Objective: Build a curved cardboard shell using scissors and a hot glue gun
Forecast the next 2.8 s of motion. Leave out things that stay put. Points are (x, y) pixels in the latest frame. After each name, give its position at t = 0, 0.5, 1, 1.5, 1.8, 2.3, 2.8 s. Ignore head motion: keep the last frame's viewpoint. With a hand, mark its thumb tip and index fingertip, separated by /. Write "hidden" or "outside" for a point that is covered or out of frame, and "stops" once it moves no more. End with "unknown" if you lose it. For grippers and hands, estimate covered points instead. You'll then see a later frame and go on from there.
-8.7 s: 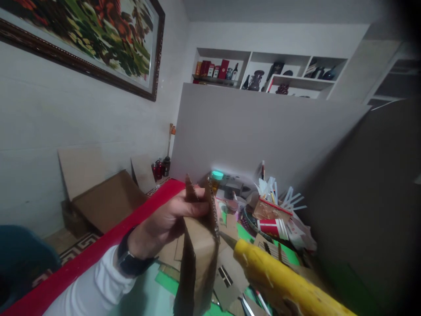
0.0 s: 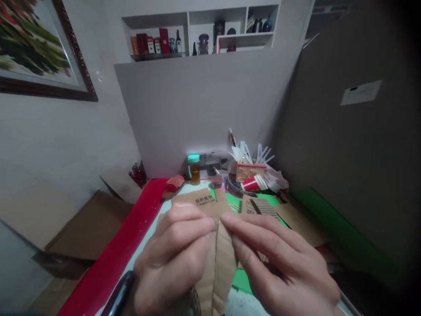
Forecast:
left hand: (210, 249)/(218, 246) (218, 251)/(220, 241) (215, 248)/(219, 244) (229, 254)/(225, 242) (229, 252)/(220, 243) (222, 259)/(220, 246) (215, 255)/(231, 246)

